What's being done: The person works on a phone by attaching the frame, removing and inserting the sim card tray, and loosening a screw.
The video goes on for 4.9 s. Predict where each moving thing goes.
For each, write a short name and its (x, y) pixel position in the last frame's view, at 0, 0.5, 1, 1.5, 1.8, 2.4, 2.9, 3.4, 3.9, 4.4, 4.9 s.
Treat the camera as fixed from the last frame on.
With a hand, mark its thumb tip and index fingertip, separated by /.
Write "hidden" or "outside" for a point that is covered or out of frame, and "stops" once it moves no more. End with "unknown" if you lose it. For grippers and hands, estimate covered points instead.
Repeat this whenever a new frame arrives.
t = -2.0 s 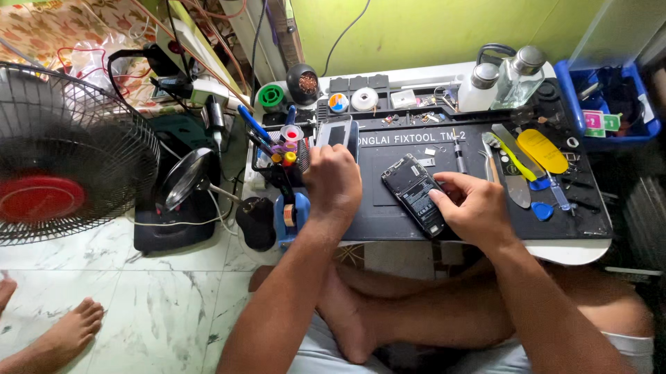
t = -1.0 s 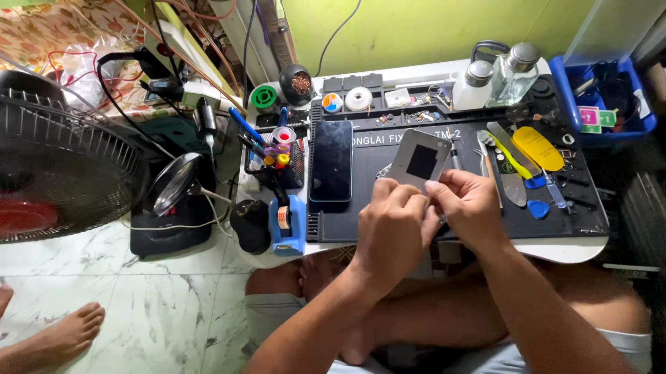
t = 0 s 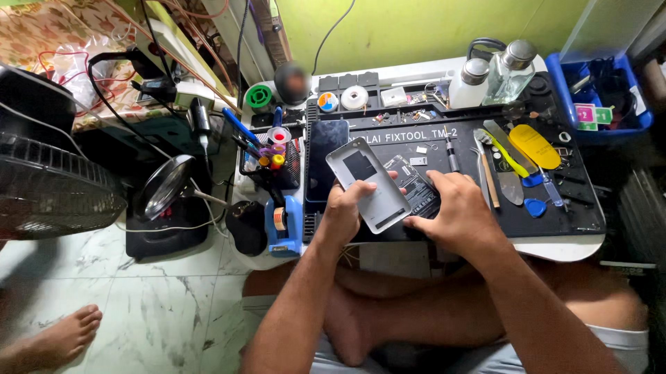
silver phone back cover frame: (367, 185) (362, 192) (386, 196) (401, 179) (408, 177) (408, 175) (413, 188) (412, 207) (411, 203) (405, 196) (411, 170)
black phone body with exposed battery: (415, 191) (417, 175) (407, 178) (413, 167) hidden hidden hidden hidden hidden hidden hidden
left hand: (381, 185)/(380, 166) (338, 166)/(344, 143) (372, 162)/(377, 140) (399, 177)/(373, 140) (387, 171)/(377, 140) (388, 175)/(377, 152) (371, 168)/(386, 173) (381, 170)/(388, 185) (378, 167)/(387, 181) (354, 166)/(368, 178) (382, 172)/(381, 162)
right hand: (409, 221)/(427, 175) (417, 207)/(432, 172) (414, 186)/(419, 168) (427, 178)/(417, 164) (413, 186)/(405, 165) (424, 184)/(414, 176) (432, 176)/(419, 187) (425, 189)/(419, 202) (426, 184)/(418, 194) (433, 206)/(427, 206) (448, 171)/(443, 177)

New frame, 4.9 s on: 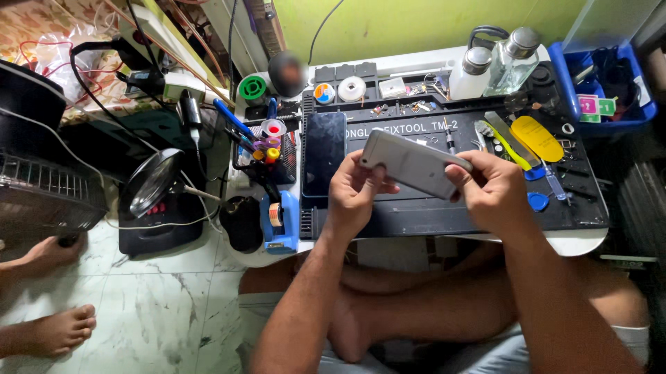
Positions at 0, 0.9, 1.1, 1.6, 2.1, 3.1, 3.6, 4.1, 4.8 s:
silver phone back cover frame: (412, 164) (407, 162) (408, 159) (401, 168) (415, 179) (414, 180) (395, 173) (395, 173) (396, 181)
black phone body with exposed battery: hidden hidden hidden hidden (415, 172) (415, 178) (395, 173) (395, 173) (396, 181)
left hand: (382, 167)/(381, 156) (376, 174)/(372, 170) (377, 173)/(371, 168) (393, 181)/(378, 166) (405, 193)/(391, 175) (394, 176)/(389, 160) (375, 168)/(382, 161) (369, 167)/(380, 159) (372, 172)/(378, 161)
right hand: (450, 165)/(445, 171) (430, 188)/(431, 191) (430, 186)/(431, 190) (434, 176)/(431, 187) (429, 193)/(434, 179) (415, 186)/(423, 180) (390, 170)/(386, 168) (387, 171)/(381, 171) (383, 184)/(381, 175)

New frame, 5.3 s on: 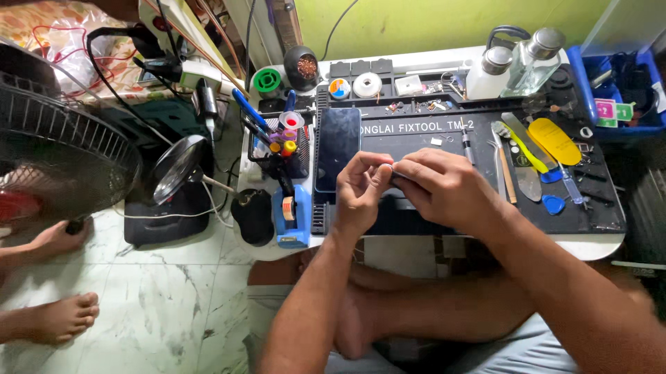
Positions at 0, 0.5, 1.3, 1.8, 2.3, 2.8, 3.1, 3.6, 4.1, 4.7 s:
silver phone back cover frame: (401, 179) (421, 178) (416, 188) (417, 193) (415, 191) (432, 190) (433, 187) (419, 186) (418, 186) (413, 183)
black phone body with exposed battery: (401, 179) (421, 178) (416, 188) (417, 193) (415, 191) (432, 190) (433, 187) (419, 186) (418, 186) (413, 183)
left hand: (384, 167)/(387, 162) (406, 176)/(404, 164) (423, 189)/(423, 179) (424, 195)/(426, 186) (423, 193)/(424, 184) (415, 185)/(415, 177) (417, 183)/(416, 176) (426, 185)/(425, 179) (423, 185)/(424, 179) (418, 181)/(419, 175)
right hand: (398, 176)/(393, 171) (411, 183)/(409, 178) (426, 190)/(426, 189) (423, 197)/(426, 188) (422, 196)/(429, 191) (414, 190)/(420, 188) (419, 185)/(420, 189) (427, 189)/(431, 193) (421, 193)/(434, 193) (421, 181)/(430, 191)

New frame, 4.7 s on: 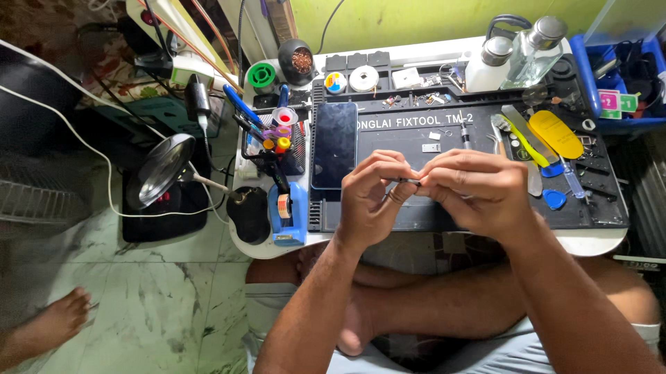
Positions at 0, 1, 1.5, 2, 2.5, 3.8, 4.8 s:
silver phone back cover frame: (409, 181) (411, 187) (410, 187) (419, 182) (421, 156) (412, 179) (437, 186)
black phone body with exposed battery: (409, 181) (411, 187) (410, 187) (421, 181) (426, 157) (412, 176) (437, 186)
left hand: (415, 179)/(415, 172) (418, 185)/(420, 179) (416, 187)/(417, 185) (393, 165)/(406, 173) (424, 171)/(389, 124) (417, 187)/(419, 170) (436, 189)/(435, 174)
right hand: (417, 179)/(427, 189) (424, 187)/(426, 188) (419, 190)/(429, 196) (412, 194)/(408, 171) (420, 171)/(421, 163) (447, 169)/(452, 168) (422, 188)/(427, 168)

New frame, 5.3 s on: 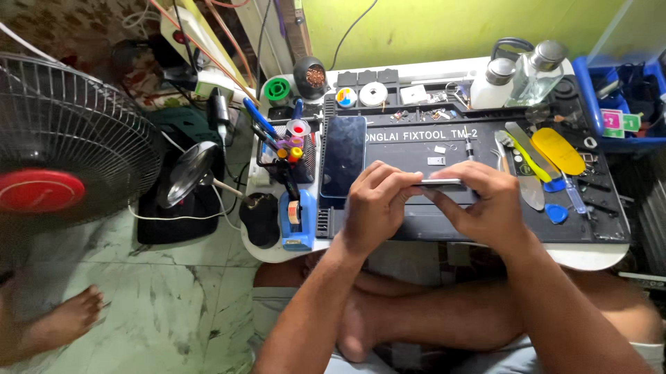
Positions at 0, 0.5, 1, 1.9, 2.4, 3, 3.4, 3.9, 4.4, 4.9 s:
silver phone back cover frame: (435, 182) (433, 183) (431, 187) (423, 188) (425, 183) (422, 174) (426, 169) (425, 168) (429, 181) (435, 196)
black phone body with exposed battery: (435, 185) (433, 187) (431, 190) (423, 189) (425, 185) (422, 181) (427, 182) (427, 182) (429, 185) (435, 196)
left hand: (421, 185)/(422, 177) (423, 187)/(416, 176) (424, 188)/(417, 185) (416, 190)/(410, 187) (404, 181)/(407, 176) (408, 181)/(406, 167) (407, 183)/(405, 167) (408, 183)/(404, 169) (412, 187)/(405, 168) (426, 197)/(418, 174)
right hand: (430, 189)/(432, 182) (432, 192)/(435, 182) (430, 191)/(433, 183) (420, 192)/(420, 187) (428, 191)/(432, 182) (432, 180)/(432, 175) (435, 176)/(437, 173) (433, 178)/(436, 173) (434, 189)/(437, 185) (417, 199)/(423, 190)

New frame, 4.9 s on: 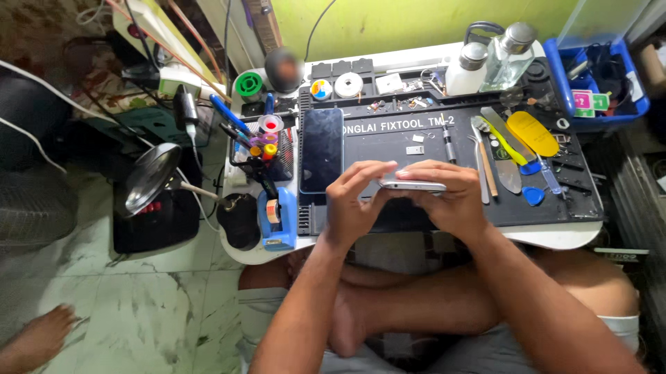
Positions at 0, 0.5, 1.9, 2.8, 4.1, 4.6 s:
silver phone back cover frame: (412, 186) (432, 177) (399, 178) hidden hidden hidden
black phone body with exposed battery: (412, 186) (432, 179) (399, 183) (365, 157) (374, 170) (373, 170)
small white SIM card tray: (418, 138) (418, 138) (418, 138) (418, 138) (411, 182) (402, 195)
left hand: (403, 187)/(394, 165) (402, 182)/(405, 171) (402, 181)/(395, 175) (365, 154)/(344, 139) (391, 189)/(362, 133) (393, 186)/(357, 132)
right hand: (395, 190)/(400, 181) (413, 188)/(423, 176) (401, 176)/(400, 172) (442, 125)/(430, 127) (407, 182)/(409, 172) (399, 195)/(405, 185)

